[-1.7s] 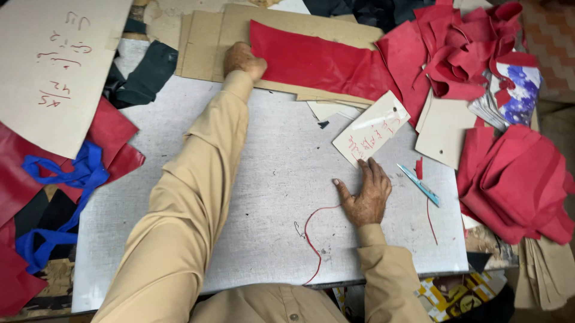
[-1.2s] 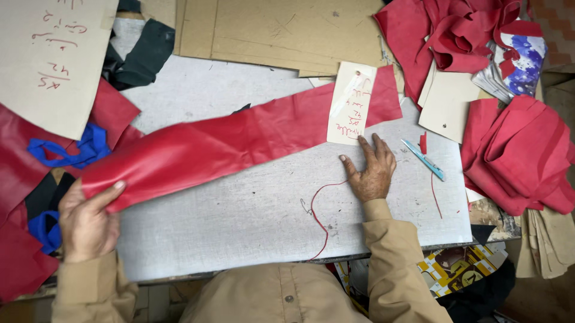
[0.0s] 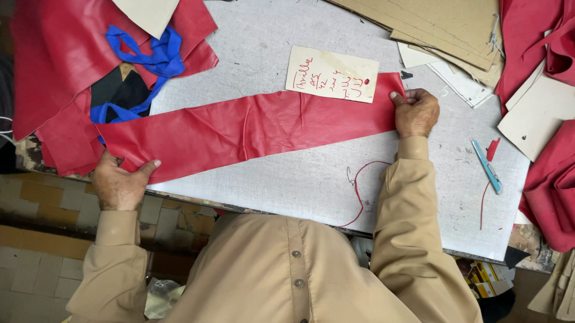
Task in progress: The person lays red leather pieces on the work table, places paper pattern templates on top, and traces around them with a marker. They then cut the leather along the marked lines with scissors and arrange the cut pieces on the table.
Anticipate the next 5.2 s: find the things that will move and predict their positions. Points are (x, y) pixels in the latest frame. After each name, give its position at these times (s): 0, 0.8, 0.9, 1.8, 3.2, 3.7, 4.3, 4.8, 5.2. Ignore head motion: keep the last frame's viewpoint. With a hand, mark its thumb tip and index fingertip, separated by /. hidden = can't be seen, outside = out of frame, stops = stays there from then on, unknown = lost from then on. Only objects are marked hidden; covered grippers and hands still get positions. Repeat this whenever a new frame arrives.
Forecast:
long red leather strip: (252, 128) (321, 161) (315, 160) (316, 159) (303, 160) stops
long paper pattern template: (539, 115) (539, 115) (539, 115) (539, 115) (539, 115) (551, 104) (564, 97) (533, 102) outside
bunch of red leather pieces: (559, 49) (559, 49) (559, 49) (559, 49) (559, 49) (559, 49) (559, 49) (559, 49) outside
left hand: (158, 155)/(134, 142) (206, 128)/(196, 128) (206, 128)/(193, 127) (192, 120)/(185, 121) (235, 147)/(199, 108) stops
right hand: (385, 87)/(408, 84) (462, 182)/(471, 179) (460, 184)/(471, 180) (235, 200)/(255, 138) (421, 177)/(462, 170) (508, 130)/(516, 116) (528, 122)/(557, 94) (502, 116)/(511, 112) outside

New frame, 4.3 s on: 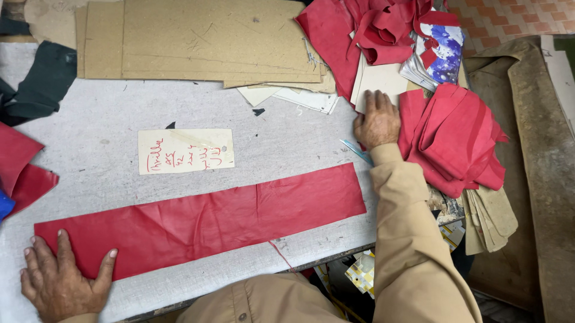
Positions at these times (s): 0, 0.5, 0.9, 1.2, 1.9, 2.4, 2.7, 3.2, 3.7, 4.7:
long paper pattern template: (382, 81) (364, 93) (395, 74) (322, 123) (261, 193) (266, 212) (268, 177) (270, 169) (265, 162) (227, 191)
bunch of red leather pieces: (385, 36) (385, 36) (382, 39) (325, 79) (242, 157) (244, 157) (245, 163) (236, 152) (349, 67) (333, 134)
left hand: (117, 248)/(60, 231) (116, 250)/(61, 234) (116, 249)/(61, 233) (117, 248)/(62, 232) (227, 238)/(205, 202) (231, 222)/(222, 195) (231, 221)/(223, 201) (233, 219)/(224, 195) (235, 218)/(226, 191) (188, 236)/(171, 213)
right hand: (362, 113)/(365, 86) (341, 116)/(344, 111) (394, 84)/(395, 87) (311, 163)/(313, 164) (260, 217)/(265, 171) (249, 144)/(278, 96) (258, 146)/(267, 130) (245, 152)/(260, 122) (345, 78)/(380, 53) (327, 213)/(327, 192)

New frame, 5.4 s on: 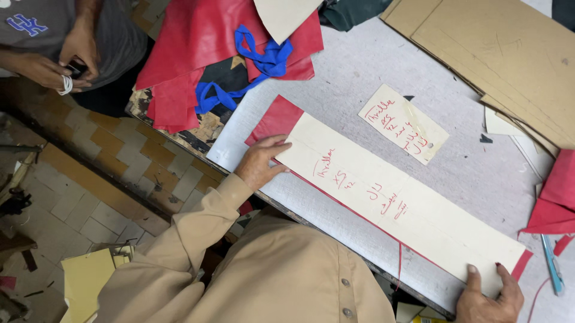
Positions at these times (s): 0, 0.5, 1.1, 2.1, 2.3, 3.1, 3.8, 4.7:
light blue utility knife: (552, 265) (552, 265) (552, 265) (552, 265) (552, 265) (552, 265) (509, 278) (492, 267)
left hand: (288, 174)/(291, 145) (285, 179)/(287, 157) (279, 175)/(286, 156) (324, 193)/(332, 162) (366, 237)/(400, 186) (379, 238)/(399, 201) (447, 276)/(496, 254) (460, 286)/(506, 253)
right hand: (467, 268)/(494, 268) (441, 277)/(482, 270) (437, 277)/(479, 272) (436, 275)/(480, 274) (436, 275)/(479, 274) (465, 281)/(491, 278) (519, 285)/(537, 274) (499, 268)/(510, 259)

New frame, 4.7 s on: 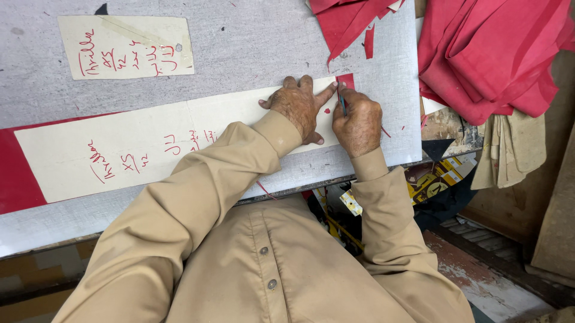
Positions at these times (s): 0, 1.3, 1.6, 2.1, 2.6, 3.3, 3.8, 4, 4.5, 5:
long paper pattern template: (180, 139) (180, 139) (180, 139) (181, 137) (131, 145) (164, 141) (177, 138) stops
light blue utility knife: (342, 101) (379, 183) (324, 139) (331, 125) (208, 184) (218, 176) (143, 182) (17, 182) outside (40, 225)
small red leather offcut: (346, 82) (360, 166) hidden hidden hidden hidden hidden hidden hidden hidden
left hand: (320, 146)/(335, 83) (317, 144)/(324, 78) (277, 115)/(286, 102) (72, 150)/(91, 126) (69, 210)/(43, 145) (70, 203)/(32, 140) (48, 131)/(59, 128) (46, 137)/(77, 134) (35, 133)/(74, 132) (74, 130)/(86, 130)
right hand: (339, 102)/(340, 86) (381, 185)/(365, 170) (316, 148)/(324, 124) (316, 130)/(334, 120) (200, 179)/(209, 154) (212, 173)/(223, 156) (156, 186)/(159, 175) (46, 186)/(42, 167) outside (61, 229)/(61, 209)

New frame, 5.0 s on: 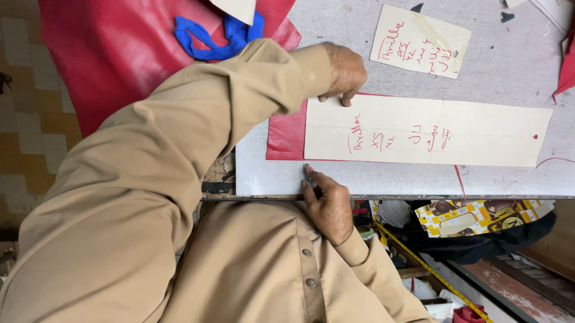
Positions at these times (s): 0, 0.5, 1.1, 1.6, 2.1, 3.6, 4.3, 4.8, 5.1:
long red leather strip: (287, 137) (287, 137) (287, 137) (287, 137) (287, 137) (287, 137) (287, 137) (465, 140) (473, 138)
long paper pattern template: (426, 130) (426, 130) (426, 130) (426, 130) (406, 130) (525, 231) (504, 207) hidden hidden
light blue utility knife: (309, 177) (352, 106) (386, 94) (541, 61) (565, 65) stops
left hand: (334, 101)/(340, 103) (329, 146)/(328, 123) (333, 148)/(328, 121) (333, 161)/(324, 101) (338, 167)/(330, 104) (337, 160)/(331, 92) (378, 132)/(382, 102) (326, 160)/(320, 137) (360, 173)/(352, 134)
right hand: (305, 183)/(306, 166) (358, 114)/(350, 101) (390, 97)/(384, 93) (556, 77)/(563, 59) (528, 143)/(551, 133) (506, 253)/(498, 250) (569, 203)/outside (548, 140)/(566, 142) (531, 162)/(553, 149)

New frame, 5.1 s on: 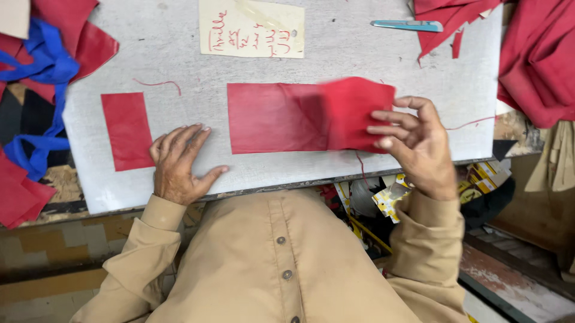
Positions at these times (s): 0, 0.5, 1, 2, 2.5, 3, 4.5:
long red leather strip: (314, 115) (369, 129) (449, 100) (559, 60) stops
bunch of red leather pieces: outside outside outside outside outside outside (326, 64)
tangled red leather scraps: (445, 20) (445, 20) (445, 20) (445, 20) (445, 20) hidden outside
left hand: (228, 169)/(206, 131) (248, 179)/(223, 125) (248, 174)/(227, 128) (242, 174)/(221, 133) (245, 173)/(224, 131) (256, 152)/(232, 112) (336, 60)/(331, 30)
right hand: (394, 129)/(414, 111) (443, 113)/(450, 103) unknown

